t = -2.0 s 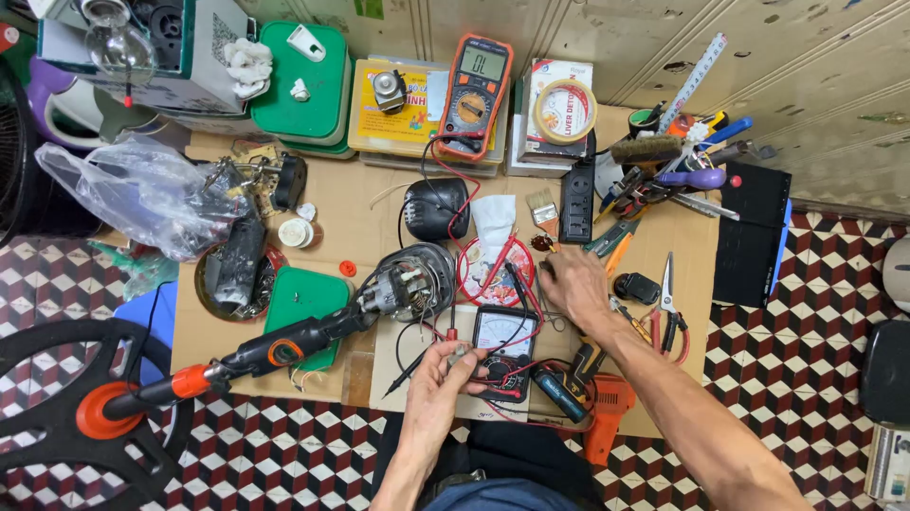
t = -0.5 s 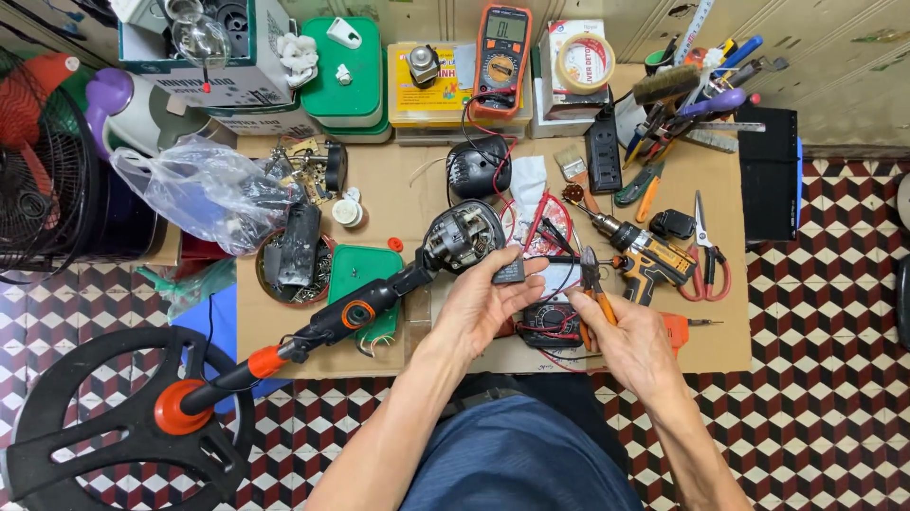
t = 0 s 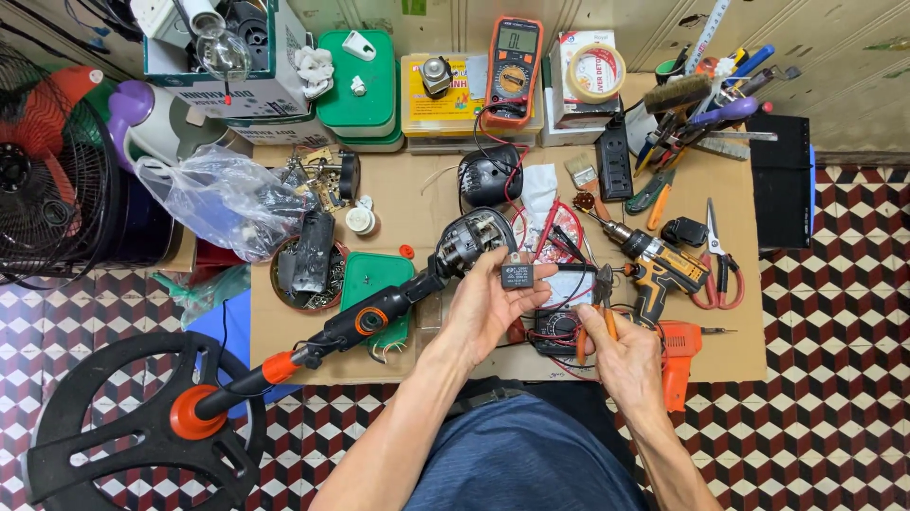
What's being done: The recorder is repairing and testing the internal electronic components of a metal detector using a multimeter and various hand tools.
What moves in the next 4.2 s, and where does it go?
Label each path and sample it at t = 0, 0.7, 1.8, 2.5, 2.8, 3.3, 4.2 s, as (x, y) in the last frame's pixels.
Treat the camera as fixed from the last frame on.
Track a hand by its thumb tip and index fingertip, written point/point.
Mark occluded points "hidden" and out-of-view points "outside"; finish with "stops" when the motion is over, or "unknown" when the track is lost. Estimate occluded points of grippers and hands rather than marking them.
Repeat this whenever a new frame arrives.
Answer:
small black box capacitor: (518, 275) (520, 282) (521, 285) (500, 281) (505, 296) (541, 282) (542, 296)
orange-handled wire cutters: (599, 305) (595, 297) (579, 301) (583, 312) (635, 289) (679, 208) hidden
left hand: (499, 246)/(530, 257) (526, 266)/(533, 267) (548, 286)/(539, 278) (529, 279)/(524, 272) (532, 288)/(535, 293) (566, 275)/(564, 278) (562, 283)/(559, 284)
right hand: (583, 311)/(583, 344) (588, 306)/(584, 287) (569, 312)/(580, 280) (579, 323)/(591, 306) (622, 293)/(640, 288) (671, 213)/(690, 181) (658, 140)/(661, 143)

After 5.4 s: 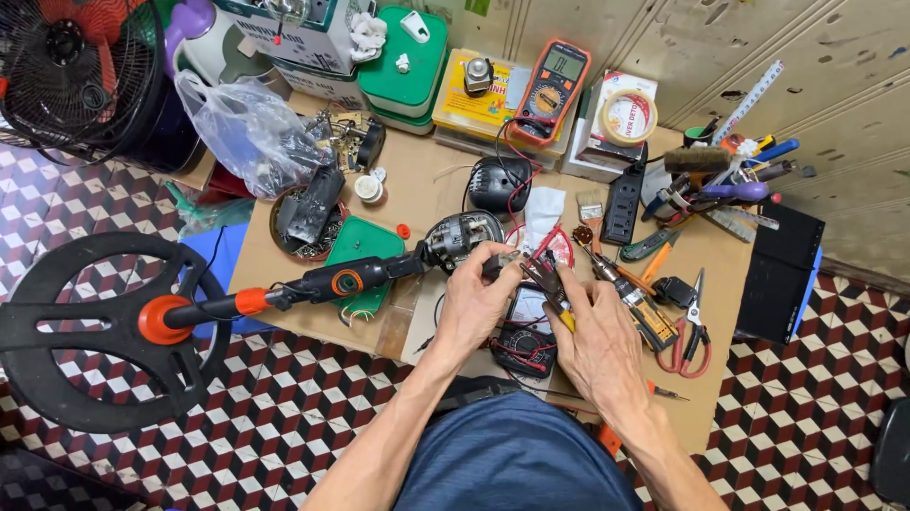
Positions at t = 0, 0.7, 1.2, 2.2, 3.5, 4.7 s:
small black box capacitor: (492, 267) (493, 263) (492, 263) (499, 269) (499, 267) (532, 262)
left hand: (520, 265)/(517, 262) (518, 268)/(512, 259) (517, 267)/(511, 258) (524, 274)/(518, 266) (524, 278)/(522, 284) (530, 263)/(530, 253)
right hand: (550, 316)/(564, 268) (544, 310)/(560, 266) (541, 311)/(559, 269) (566, 323)/(572, 280) (561, 319)/(566, 295) (555, 305)/(576, 280)

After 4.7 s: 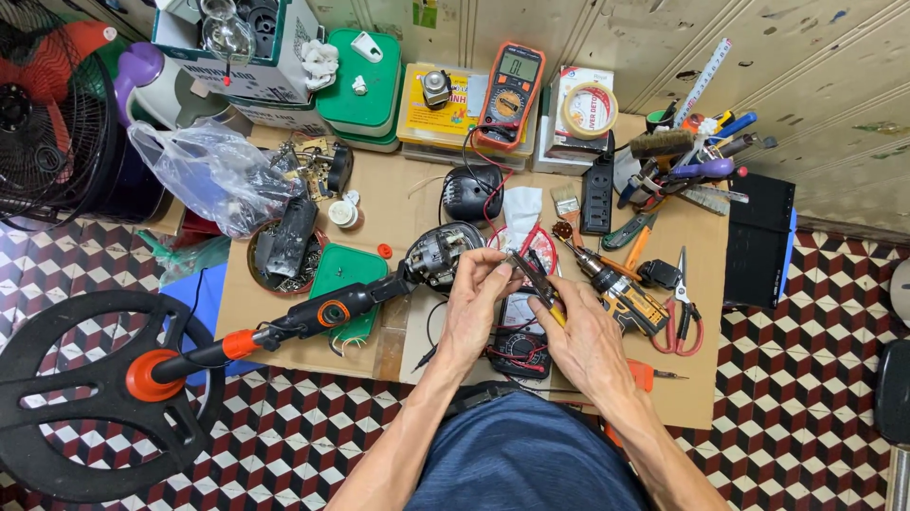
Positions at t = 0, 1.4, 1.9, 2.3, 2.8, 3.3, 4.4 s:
small black box capacitor: (506, 267) (503, 264) (502, 267) (516, 268) (508, 304) (486, 327) (432, 336)
yellow-handled pliers: (545, 294) (545, 292) (549, 293) (558, 295) (712, 273) (638, 274) (613, 273)
red multimeter test probe: (528, 241) (528, 241) (528, 241) (528, 241) (528, 241) (528, 241) (701, 247)
black multimeter test probe: (537, 264) (537, 264) (537, 264) (537, 264) (537, 264) (537, 264) (720, 253)
left hand: (504, 268)/(503, 257) (512, 272)/(506, 251) (517, 277)/(506, 255) (530, 275)/(518, 257) (523, 311)/(514, 295) (470, 315)/(488, 313) (419, 328)/(424, 324)
right hand: (534, 307)/(552, 279) (538, 305)/(551, 279) (550, 302)/(559, 292) (554, 300)/(559, 290) (688, 273)/(670, 288) (626, 286)/(654, 279) (699, 247)/(681, 244)

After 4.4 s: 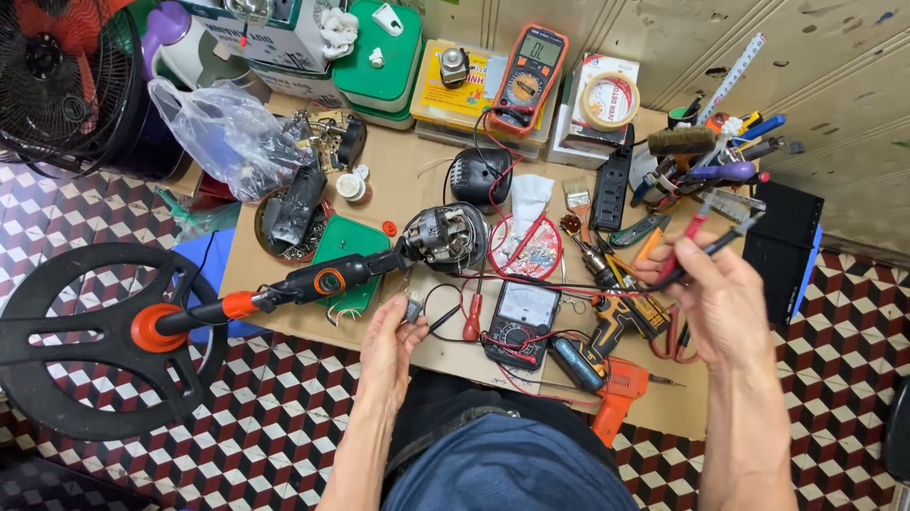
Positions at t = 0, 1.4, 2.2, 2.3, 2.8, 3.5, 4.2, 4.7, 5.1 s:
small black box capacitor: (412, 311) (387, 261) (394, 261) (395, 258) (406, 263) (405, 266) (408, 267) (410, 267) (412, 260)
red multimeter test probe: (684, 241) (441, 311) (434, 323) (428, 320) (422, 311) hidden hidden hidden hidden
black multimeter test probe: (707, 251) (417, 302) (411, 295) (414, 295) (391, 290) (384, 283) (397, 288) (403, 287) (406, 291)
left hand: (399, 302)/(405, 299) (395, 270)/(404, 257) (412, 276)/(414, 247) (412, 272)/(412, 244) (419, 281)/(422, 247) (420, 278)/(419, 244) (423, 278)/(425, 245) (426, 279)/(428, 247) (426, 273)/(426, 239)
right hand: (687, 244)/(670, 239) (433, 308)/(425, 308) (422, 302)/(415, 307) (429, 302)/(422, 307) (434, 282)/(434, 259) (428, 285)/(419, 261) (436, 287)/(433, 263) (442, 287)/(437, 266) (440, 280)/(436, 260)

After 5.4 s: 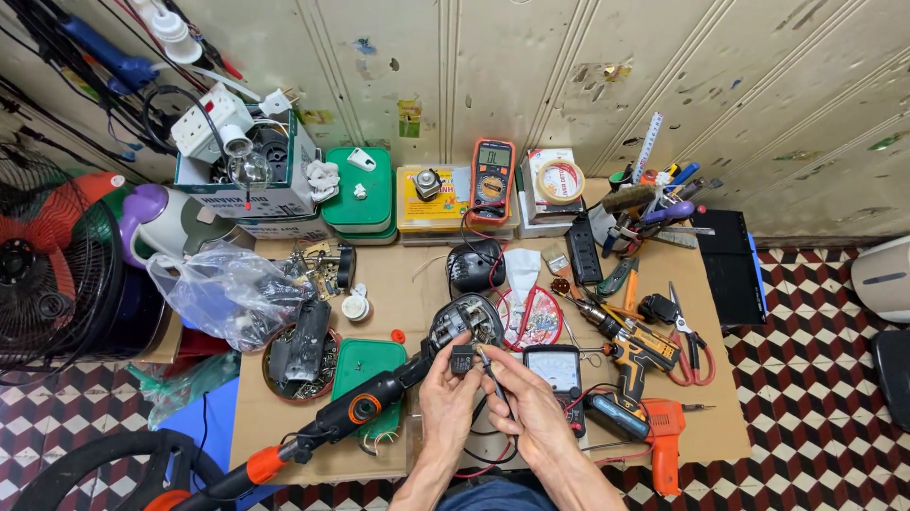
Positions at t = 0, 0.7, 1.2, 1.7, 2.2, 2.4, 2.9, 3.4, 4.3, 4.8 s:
small black box capacitor: (462, 359) (463, 358) (466, 355) (444, 332) (461, 341) (460, 343) (460, 333) (460, 331) (455, 341) (460, 333)
black multimeter test probe: (495, 383) (496, 384) (497, 381) (525, 360) hidden hidden hidden hidden hidden hidden
left hand: (480, 368)/(468, 337) (480, 368)/(464, 337) (481, 364)/(464, 343) (467, 340)/(447, 322) (481, 349)/(466, 333) (482, 352)/(466, 335) (482, 342)/(467, 327) (481, 339)/(466, 325) (477, 351)/(462, 334) (482, 345)/(469, 328)
right hand: (499, 368)/(485, 351) (500, 369)/(486, 350) (502, 367)/(487, 348) (538, 326)/(520, 317) (500, 185)/(510, 181) (490, 189)/(504, 185) (491, 191)/(499, 193) (495, 188)/(502, 196) (489, 192)/(500, 187) (504, 187)/(514, 179)

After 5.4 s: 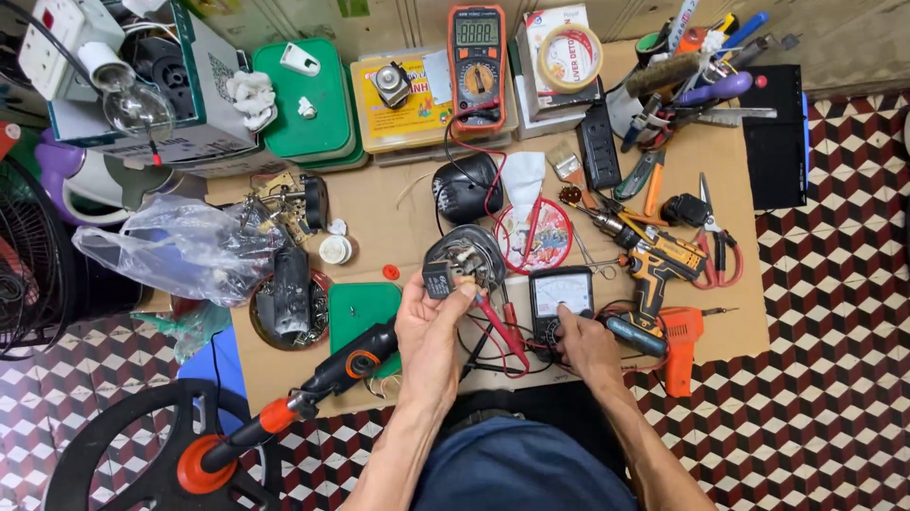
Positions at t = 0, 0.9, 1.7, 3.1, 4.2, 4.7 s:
small black box capacitor: (438, 278) (350, 379) (428, 343) (472, 327) (482, 331) (482, 324)
red multimeter test probe: (498, 322) (434, 416) (479, 397) (505, 388) (508, 392) (506, 382)
black multimeter test probe: (476, 351) (476, 351) (476, 351) (520, 360) (526, 355) (522, 348)
left hand: (468, 290)/(452, 266) (382, 381)/(364, 359) (453, 357)/(439, 338) (489, 343)/(478, 315) (500, 341)/(494, 319) (499, 336)/(490, 313)
right hand: (562, 310)/(559, 337) (528, 335)/(508, 334) (562, 395)/(571, 424) (515, 346)/(494, 323) (520, 341)/(499, 316) (520, 334)/(501, 312)

